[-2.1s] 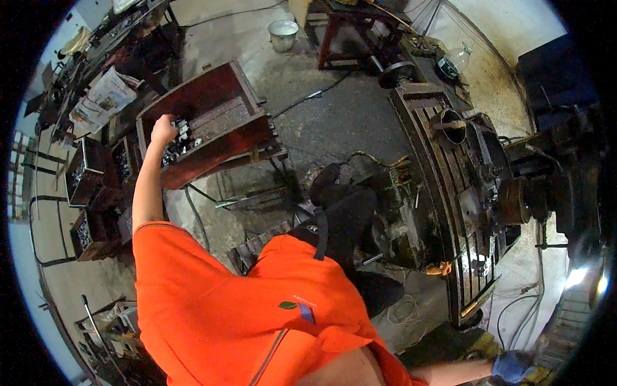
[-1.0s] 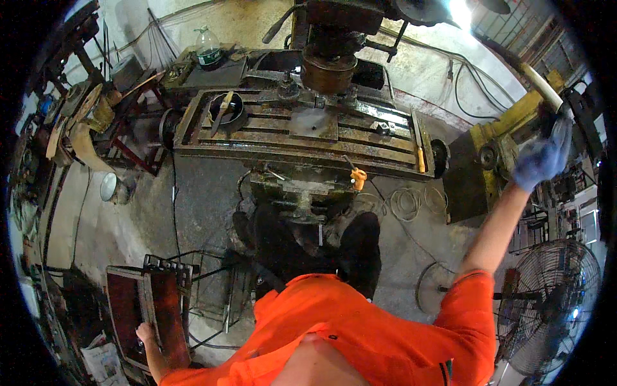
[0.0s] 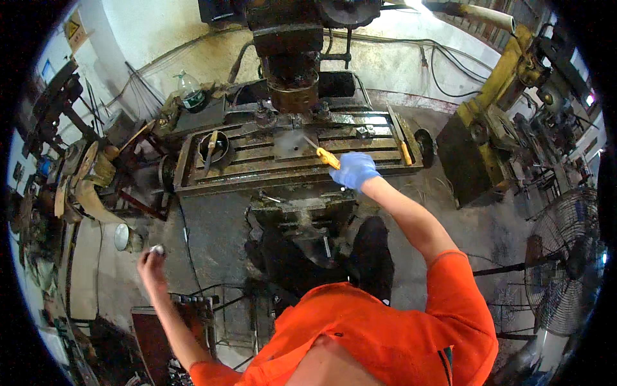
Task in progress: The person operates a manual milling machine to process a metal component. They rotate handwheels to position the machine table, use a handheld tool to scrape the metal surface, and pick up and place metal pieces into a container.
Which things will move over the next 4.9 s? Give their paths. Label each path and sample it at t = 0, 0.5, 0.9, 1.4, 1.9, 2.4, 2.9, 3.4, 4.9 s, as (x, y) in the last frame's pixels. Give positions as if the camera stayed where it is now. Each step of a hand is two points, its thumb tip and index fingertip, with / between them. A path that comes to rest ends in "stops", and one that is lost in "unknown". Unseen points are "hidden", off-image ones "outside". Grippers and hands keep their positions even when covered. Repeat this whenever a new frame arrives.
long feed lever with taped handle: (461, 10) (461, 10) (461, 10) (461, 10) (461, 10) (461, 10) (439, 37) (432, 60) (429, 55)
orange air blow gun: (327, 157) (322, 157) (358, 160) (346, 185) stops
wooden-handled brush: (210, 151) (210, 151) (210, 151) (210, 151) (210, 151) (210, 151) (210, 151) (210, 151) (270, 129)
small metal workpiece: (157, 251) (252, 196) (291, 137) (293, 132) (299, 124) stops
left hand: (153, 252)/(154, 251) (250, 195)/(247, 195) (293, 144)/(290, 137) (292, 139)/(291, 132) (297, 134)/(296, 126) (294, 129)/(287, 128) (294, 129)/(283, 127) (296, 129)/(283, 128) (264, 137)/(264, 134)
right hand: (334, 170)/(344, 169) (330, 171)/(341, 170) (358, 180)/(369, 179) (343, 189)/(347, 185) (395, 183)/(398, 176) (432, 149)/(435, 140) (505, 62)/(489, 55) (489, 92)/(467, 83) (489, 95)/(468, 89)

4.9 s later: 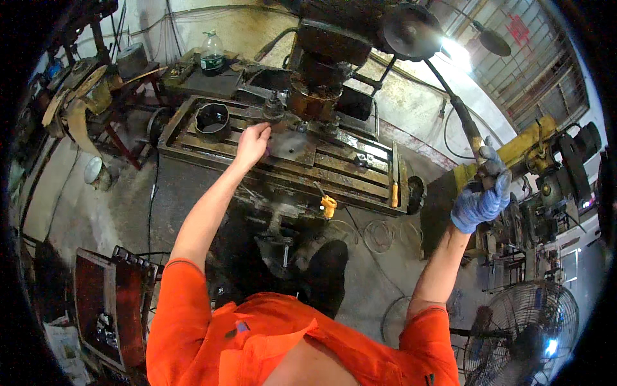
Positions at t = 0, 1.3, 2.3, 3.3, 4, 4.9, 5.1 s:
long feed lever with taped handle: (465, 118) (448, 134) hidden (509, 80) stops
orange air blow gun: (328, 205) (328, 205) (328, 205) (328, 205) (339, 194) (325, 216) (373, 187)
wooden-handled brush: (278, 123) (212, 115) stops
small metal workpiece: hidden hidden hidden hidden (83, 208) (272, 149) (292, 134)
left hand: (269, 128)/(270, 125) (209, 133)/(208, 118) (98, 323)/(92, 318) (103, 309)/(100, 309) (73, 212)/(78, 207) (276, 154)/(270, 153) (291, 139)/(284, 134)
right hand: (504, 177)/(487, 163) (469, 190)/(454, 180) (492, 151)/(495, 156) (375, 215)/(374, 211) (331, 204)/(344, 200) (327, 232)/(341, 230) (355, 202)/(358, 197)

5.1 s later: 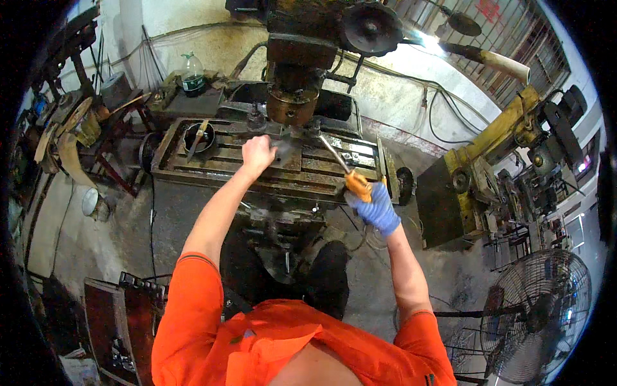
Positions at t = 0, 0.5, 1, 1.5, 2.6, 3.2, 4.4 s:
long feed lever with taped handle: (474, 54) (474, 54) (474, 54) (445, 84) (434, 105) (434, 108) (416, 117)
orange air blow gun: (356, 182) (319, 207) stops
small metal workpiece: (274, 144) (272, 144) (284, 132) (278, 133) (285, 135) stops
left hand: (274, 149)/(267, 145) (268, 150)/(271, 144) (284, 139)/(275, 131) (280, 139)/(273, 133) (237, 152)/(236, 143) (223, 155)/(221, 149) (189, 172)/(188, 165)
right hand: (341, 200)/(343, 194) (318, 211)/(329, 208) (400, 194)/(403, 190) (510, 123)/(498, 103) (478, 150)/(458, 143) (475, 153)/(454, 146) (442, 164)/(432, 148)

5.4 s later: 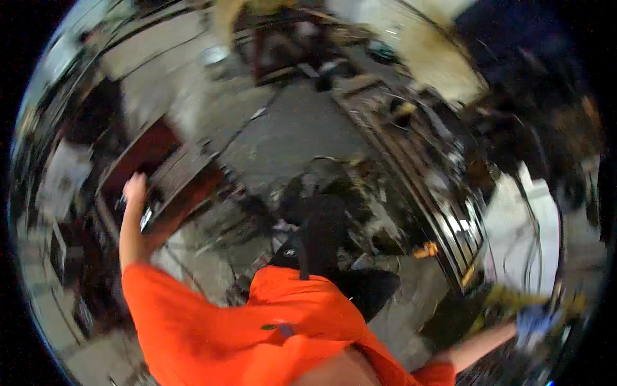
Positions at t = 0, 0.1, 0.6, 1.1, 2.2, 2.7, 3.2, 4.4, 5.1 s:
long feed lever with taped handle: hidden hidden (592, 261) hidden hidden (594, 253) (594, 253) (553, 271) (552, 271)
orange air blow gun: (426, 251) (426, 251) (426, 251) (426, 251) (457, 201) (455, 256) (423, 244) (427, 250) (427, 250)
small metal workpiece: hidden hidden (136, 145) (214, 82) (301, 156) (445, 175) (440, 176) (450, 174) (455, 179)
left hand: (144, 178)/(144, 173) (148, 181)/(146, 174) (136, 146)/(132, 142) (213, 69)/(221, 73) (305, 140)/(303, 145) (443, 179)/(434, 169) (433, 180)/(437, 171) (445, 177)/(441, 168) (416, 129)/(421, 113)

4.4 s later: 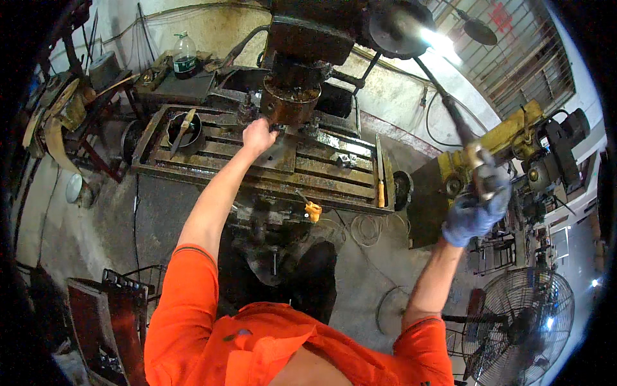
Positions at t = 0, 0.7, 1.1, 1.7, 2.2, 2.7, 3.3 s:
long feed lever with taped handle: (460, 124) (459, 124) (456, 124) (451, 123) (442, 129) (434, 129) (450, 125)
wooden-handled brush: (181, 131) (187, 122) (185, 130) (264, 130) (273, 139) (270, 142) (277, 138)
left hand: (276, 134)/(266, 130) (201, 132)/(194, 115) (182, 142)/(181, 135) (258, 132)/(258, 128) (256, 142)/(257, 139) stops
right hand: (507, 188)/(491, 168) (502, 189)/(481, 172) (501, 186)/(479, 173) (494, 191)/(472, 171) (477, 190)/(456, 173) (465, 194)/(443, 182) (478, 180)/(475, 163)

